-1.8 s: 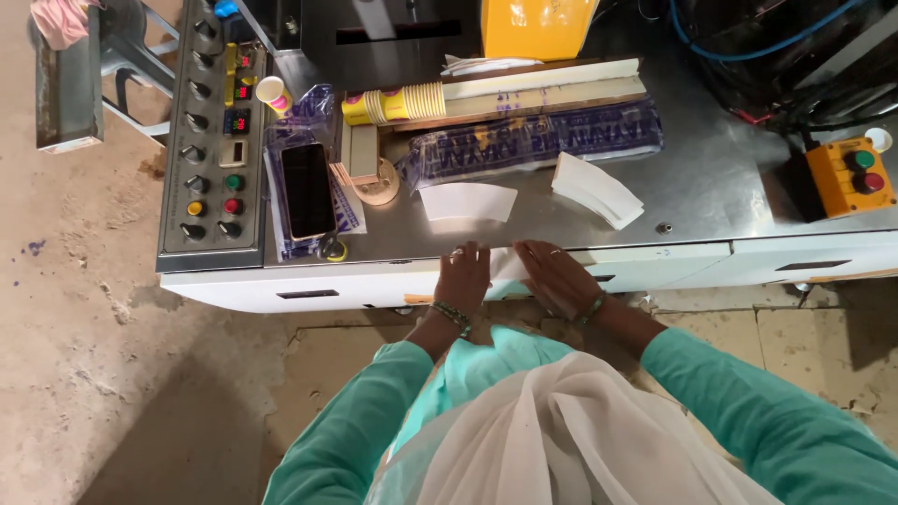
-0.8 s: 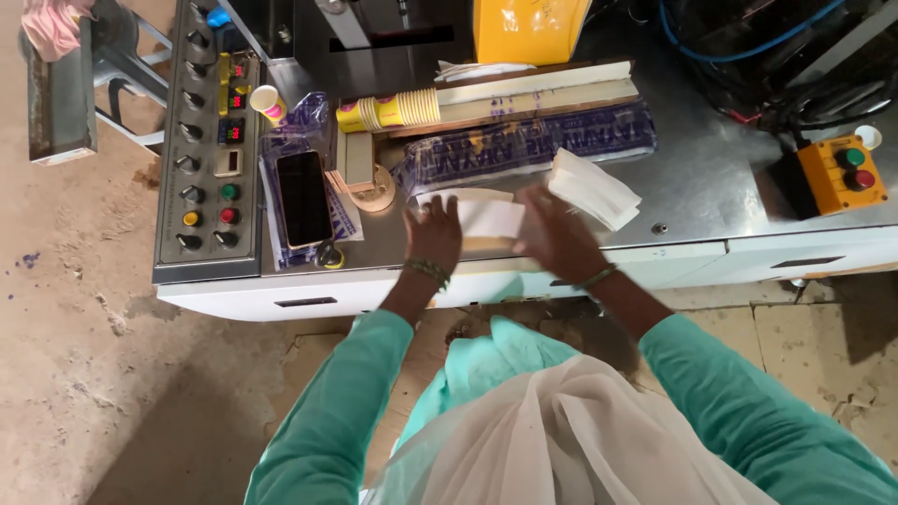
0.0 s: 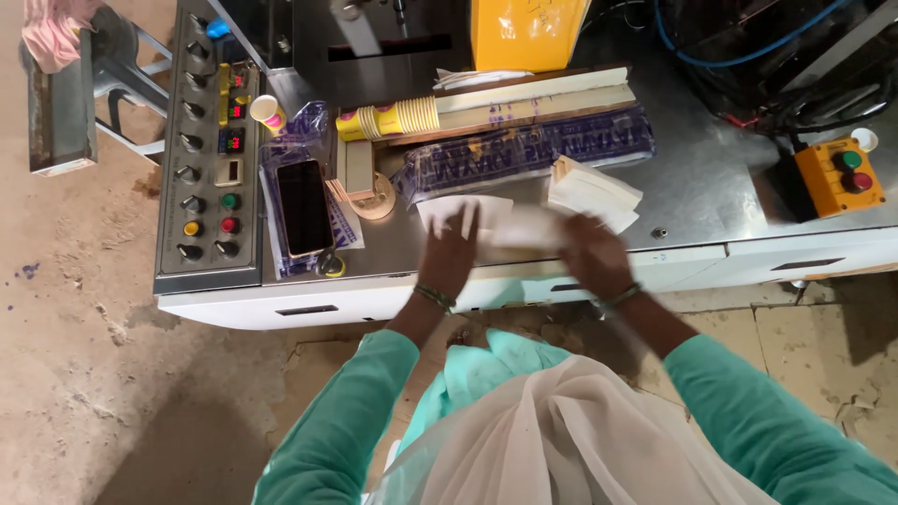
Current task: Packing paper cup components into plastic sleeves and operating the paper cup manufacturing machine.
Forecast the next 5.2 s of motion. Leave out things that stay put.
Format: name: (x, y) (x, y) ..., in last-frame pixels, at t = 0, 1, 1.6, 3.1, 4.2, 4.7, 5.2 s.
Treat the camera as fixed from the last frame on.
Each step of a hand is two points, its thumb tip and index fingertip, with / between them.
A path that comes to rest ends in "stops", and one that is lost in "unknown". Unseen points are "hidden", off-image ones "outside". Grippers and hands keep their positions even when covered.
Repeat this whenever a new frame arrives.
stack of white paper cup blanks: (595, 194) (595, 194) (595, 194) (654, 191) (679, 167) (664, 190) (700, 154)
left hand: (463, 240)/(471, 204) (483, 270)/(481, 262) (440, 212)/(441, 188) (575, 226)/(599, 175) (594, 217)/(608, 185) (587, 230)/(605, 185) (611, 228)/(607, 182)
right hand: (562, 250)/(562, 223) (525, 281)/(519, 256) (583, 204)/(601, 163) (608, 232)/(613, 181) (614, 223)/(614, 185) (609, 229)/(628, 174) (628, 200)/(645, 161)

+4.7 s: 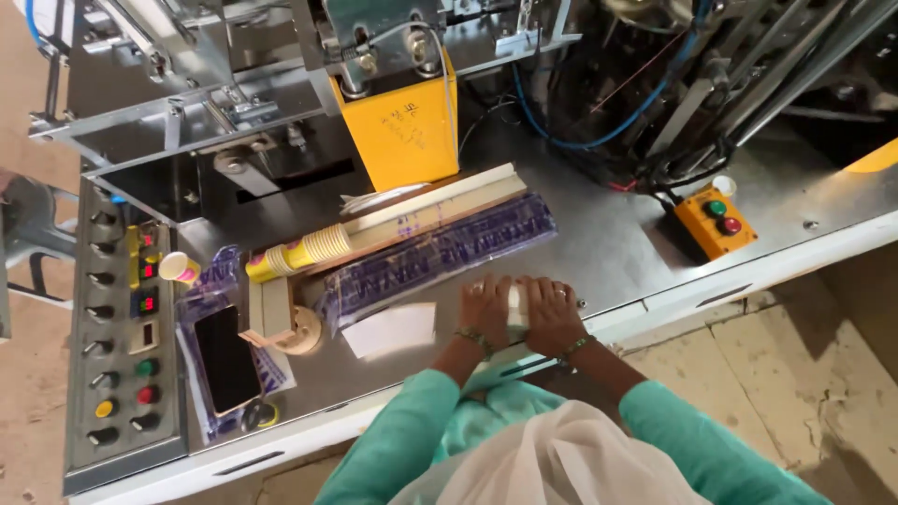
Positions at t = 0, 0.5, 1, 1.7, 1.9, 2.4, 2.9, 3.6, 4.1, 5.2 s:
stack of white paper cup blanks: (516, 307) (507, 290) (672, 332) (612, 330) (599, 377) (568, 360) (519, 314) (511, 308) (515, 318) hidden
left hand: (505, 321)/(508, 277) (515, 324)/(503, 279) (654, 333)/(622, 293) (599, 339)/(588, 292) (579, 375)/(598, 324) (561, 339)/(557, 319) (510, 323)/(509, 289) (520, 321)/(510, 292) (498, 335)/(488, 299) outside
right hand: (520, 319)/(520, 268) (514, 301)/(518, 264) (666, 347)/(708, 344) (654, 394)/(713, 370) (582, 414)/(595, 365) (553, 393)/(576, 372) (524, 338)/(523, 298) (524, 316)/(494, 288) (535, 325)/(516, 291) (558, 235)/(559, 211)

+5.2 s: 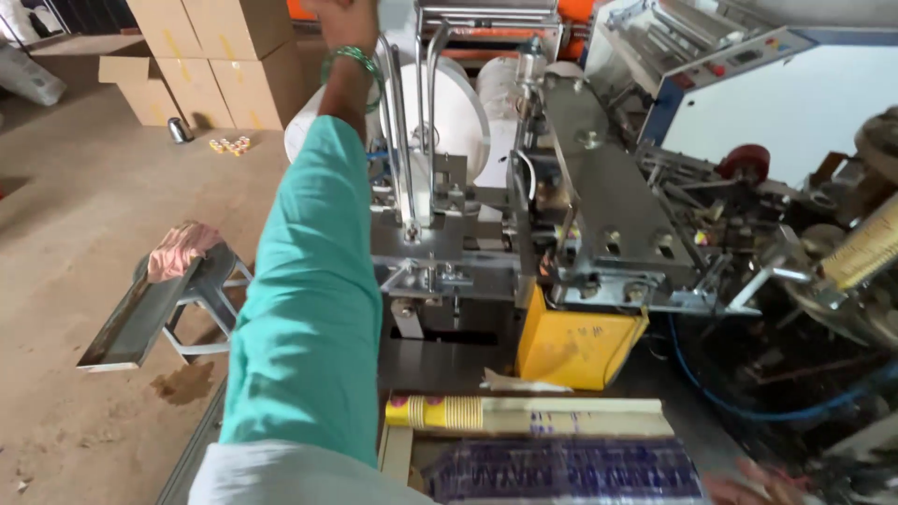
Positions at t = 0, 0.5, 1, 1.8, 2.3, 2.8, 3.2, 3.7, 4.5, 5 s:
left hand: outside/(336, 4) (414, 130)/(418, 143) (387, 134)/(389, 144) outside/(482, 481) outside outside/(495, 491) outside/(480, 480) outside outside/(483, 472) outside

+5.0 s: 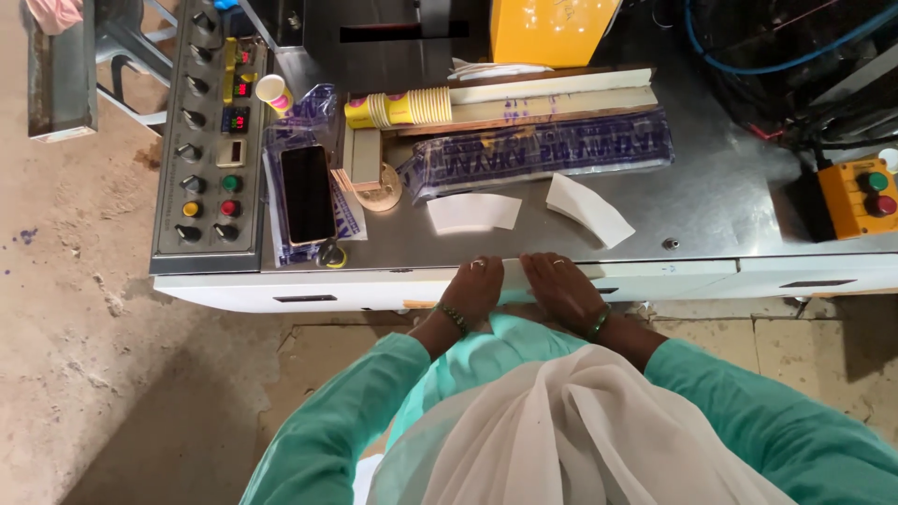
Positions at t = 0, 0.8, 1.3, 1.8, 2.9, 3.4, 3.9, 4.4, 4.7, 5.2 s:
thin pile of curved white paper blanks: (474, 212) (474, 212) (474, 212) (474, 212) (474, 212) (474, 212) (474, 212) (474, 212) (502, 219) (529, 272)
curved white paper blank: hidden hidden hidden hidden hidden hidden (516, 271) (579, 175) hidden hidden
left hand: (493, 284)/(490, 266) (457, 227)/(456, 198) (494, 281)/(494, 266) (452, 221)/(450, 195) (490, 259)/(492, 230) (467, 242)/(452, 208) (489, 278)/(488, 259) (479, 238)/(464, 193) (474, 244)/(458, 209) (495, 274)/(495, 256)
right hand: (519, 300)/(526, 254) (568, 237)/(584, 199) (529, 296)/(528, 256) (590, 230)/(605, 196) (554, 269)/(553, 245) (546, 235)/(559, 195) (536, 293)/(530, 252) (596, 219)/(611, 187) (572, 225)/(585, 191) (540, 288)/(534, 249)

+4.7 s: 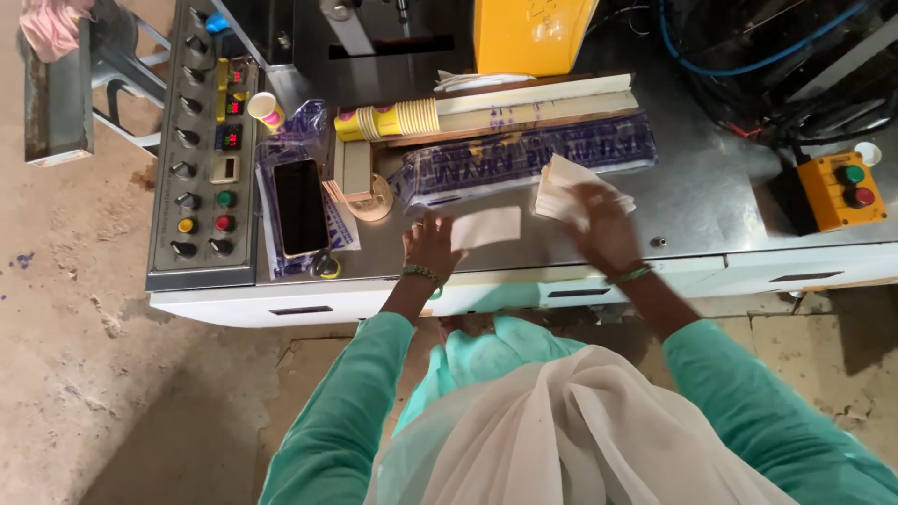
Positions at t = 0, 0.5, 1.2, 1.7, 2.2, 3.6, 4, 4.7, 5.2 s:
second stack of white paper cup blanks: (575, 192) (575, 192) (628, 179) (639, 152) (636, 156) (570, 222) (722, 135) (678, 84) hidden
thin pile of curved white paper blanks: (484, 227) (509, 278) hidden hidden hidden hidden hidden hidden hidden
left hand: (465, 254)/(449, 219) (486, 283)/(486, 265) (565, 211)/(586, 175) (564, 219)/(581, 182) (568, 228)/(581, 199) (531, 262)/(520, 220) (577, 207)/(545, 170) (550, 162)/(516, 123) (596, 250)/(590, 184)
right hand: (561, 233)/(572, 199) (530, 296)/(523, 257) (585, 235)/(598, 180) (587, 238)/(598, 191) (571, 238)/(594, 194) (554, 242)/(573, 204) (578, 199)/(619, 168) (570, 227)/(600, 179) (587, 205)/(593, 190)

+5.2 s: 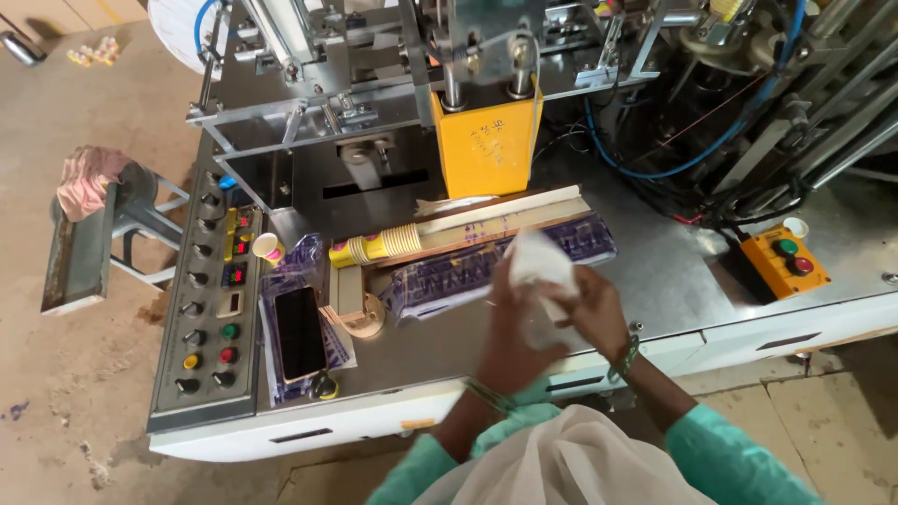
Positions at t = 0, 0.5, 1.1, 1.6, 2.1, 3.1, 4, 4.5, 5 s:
second stack of white paper cup blanks: (542, 281) (550, 286) (515, 318) (498, 274) outside outside outside stops
tall stack of yellow paper cups: (727, 10) (727, 10) (727, 10) (727, 10) (727, 10) (727, 10) outside outside outside
left hand: (559, 337)/(540, 281) (559, 341)/(539, 291) (504, 328)/(504, 306) (489, 316)/(472, 277) outside outside unknown
right hand: (551, 296)/(556, 283) (548, 309)/(559, 310) (528, 332)/(520, 306) (519, 291)/(508, 253) (530, 194)/(545, 141) (588, 252)/(582, 240) outside outside outside

